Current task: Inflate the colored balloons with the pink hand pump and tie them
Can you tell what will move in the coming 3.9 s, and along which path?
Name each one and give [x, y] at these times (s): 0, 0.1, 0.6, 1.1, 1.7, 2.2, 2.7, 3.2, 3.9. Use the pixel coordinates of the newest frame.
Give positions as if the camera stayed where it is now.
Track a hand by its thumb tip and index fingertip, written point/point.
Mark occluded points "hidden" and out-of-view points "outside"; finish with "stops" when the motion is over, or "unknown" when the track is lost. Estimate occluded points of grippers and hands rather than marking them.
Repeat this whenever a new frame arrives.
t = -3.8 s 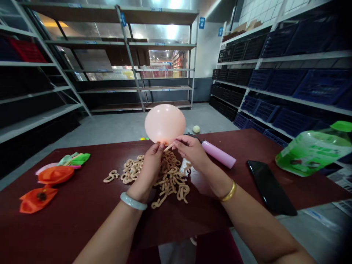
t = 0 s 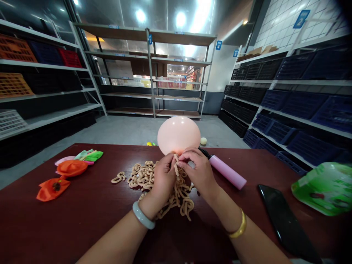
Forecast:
left hand: [179, 159]/[182, 162] [179, 161]/[181, 165] [179, 157]/[183, 159] [182, 159]/[185, 162] [180, 159]/[183, 161] [182, 160]/[185, 165] [181, 158]/[183, 161] [179, 156]/[182, 158] [187, 159]/[186, 167]
right hand: [180, 161]/[179, 161] [181, 162]/[181, 162] [183, 158]/[181, 160] [184, 158]/[185, 160] [183, 158]/[182, 159] [183, 159]/[182, 158] [187, 156]/[186, 160] [187, 157]/[180, 153] [198, 151]/[194, 150]

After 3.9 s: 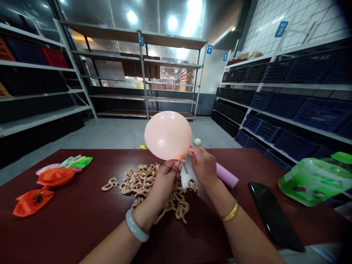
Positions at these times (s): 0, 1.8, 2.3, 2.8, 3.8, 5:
pale pink inflated balloon: [168, 136] hidden hidden hidden [147, 146] [147, 146]
orange balloon with cartoon print: [56, 177] [56, 177] [49, 182] [87, 142] [147, 154] [141, 151]
pink hand pump: [224, 174] [224, 174] [224, 174] [224, 174] [224, 174] [179, 165]
left hand: [181, 161]/[180, 169] [140, 153]/[142, 148] [104, 151]/[108, 146] [99, 152]/[95, 144] [151, 152]/[151, 152] [137, 147]/[143, 147]

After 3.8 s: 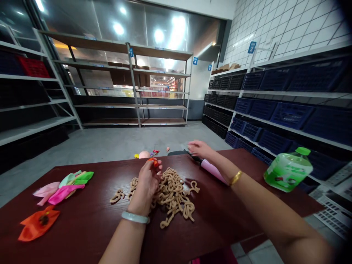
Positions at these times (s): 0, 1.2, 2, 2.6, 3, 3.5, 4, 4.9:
orange balloon with cartoon print: [153, 163] [146, 160] [146, 162] [148, 164] [150, 165] [114, 169] [130, 155] [111, 161]
pink hand pump: [210, 168] [181, 170] [182, 171] [183, 171] [183, 172] [180, 175] [184, 174] [187, 175]
left hand: [156, 160]/[157, 160] [143, 157]/[148, 156] [156, 157]/[154, 154] [157, 158]/[157, 156] [160, 159]/[161, 160] [130, 155]/[133, 159] [152, 157]/[153, 160] [136, 156]/[138, 159]
right hand: [188, 148]/[188, 146] [179, 176]/[180, 163] [181, 176]/[180, 163] [181, 178]/[179, 165] [181, 178]/[179, 166] [179, 184]/[178, 170] [183, 182]/[184, 174] [186, 184]/[182, 173]

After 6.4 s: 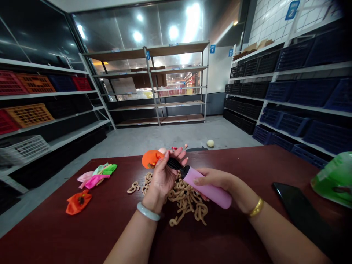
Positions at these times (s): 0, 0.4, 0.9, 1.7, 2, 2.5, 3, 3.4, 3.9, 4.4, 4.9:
orange balloon with cartoon print: [152, 159] [131, 156] [119, 161] [91, 177] [125, 169] [100, 162] [130, 166] [111, 158] [108, 174] [120, 167] [112, 173]
pink hand pump: [201, 183] [188, 183] [191, 177] [195, 169] [191, 171] [191, 169] [192, 172] [192, 171] [193, 170] [190, 173] [195, 168]
left hand: [169, 153]/[171, 155] [150, 150]/[149, 161] [146, 151]/[146, 162] [130, 150]/[129, 159] [158, 153]/[158, 163] [143, 151]/[141, 158] [163, 154]/[166, 163] [156, 153]/[154, 161] [153, 154]/[151, 162] [158, 151]/[158, 162] [149, 152]/[148, 160]
right hand: [195, 184]/[188, 181] [183, 194]/[181, 172] [190, 187]/[191, 175] [193, 174]/[198, 164] [189, 178]/[194, 167] [188, 176]/[195, 166] [189, 178]/[196, 169] [188, 177]/[194, 167] [189, 177]/[196, 166] [186, 180]/[192, 169] [192, 175]/[197, 164]

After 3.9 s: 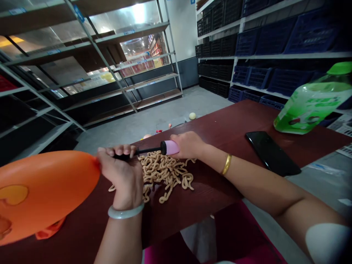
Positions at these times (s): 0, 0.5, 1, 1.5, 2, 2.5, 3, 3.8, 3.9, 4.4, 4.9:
orange balloon with cartoon print: [39, 194] [53, 179] [50, 189] [65, 154] [71, 163] [81, 147] [43, 160] [38, 158] [38, 173] [72, 156] [29, 175]
pink hand pump: [172, 147] [169, 151] [174, 145] [171, 146] [184, 135] [173, 144] [184, 136] [181, 139] [182, 137] [174, 145] [181, 141]
left hand: [111, 146]/[113, 156] [116, 141]/[121, 153] [106, 145]/[109, 155] [133, 134]/[140, 144] [115, 134]/[120, 142] [131, 132]/[140, 142] [108, 137]/[115, 143] [105, 135]/[113, 143] [102, 136]/[110, 143] [137, 134]/[145, 141] [100, 136]/[108, 143]
right hand: [169, 155]/[174, 142] [165, 160]/[170, 147] [172, 152]/[176, 140] [166, 154]/[173, 142] [181, 141]/[185, 132] [169, 153]/[176, 142] [182, 147]/[184, 138] [178, 148]/[181, 136] [182, 145]/[183, 135] [170, 155]/[176, 142] [180, 152]/[184, 144]

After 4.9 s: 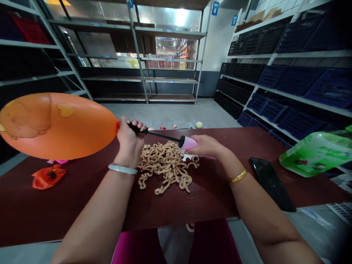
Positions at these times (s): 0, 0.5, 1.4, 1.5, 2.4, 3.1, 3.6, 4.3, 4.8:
orange balloon with cartoon print: [58, 125] [109, 125] [96, 127] [109, 131] [79, 110] [63, 115] [93, 125] [42, 130] [103, 127]
pink hand pump: [190, 144] [183, 145] [185, 144] [184, 145] [186, 145] [186, 144] [184, 146] [189, 140] [183, 146]
left hand: [123, 114]/[128, 122] [158, 124]/[163, 134] [147, 122]/[149, 130] [157, 124]/[158, 131] [140, 122]/[140, 128] [131, 117]/[131, 125] [151, 123]/[153, 132] [126, 116]/[124, 122] [156, 124]/[159, 133]
right hand: [187, 153]/[192, 147] [180, 153]/[186, 146] [180, 150]/[188, 143] [179, 150]/[187, 144] [181, 150]/[189, 143] [181, 150]/[187, 142] [177, 151]/[185, 145] [186, 146]/[190, 137] [178, 152]/[187, 145]

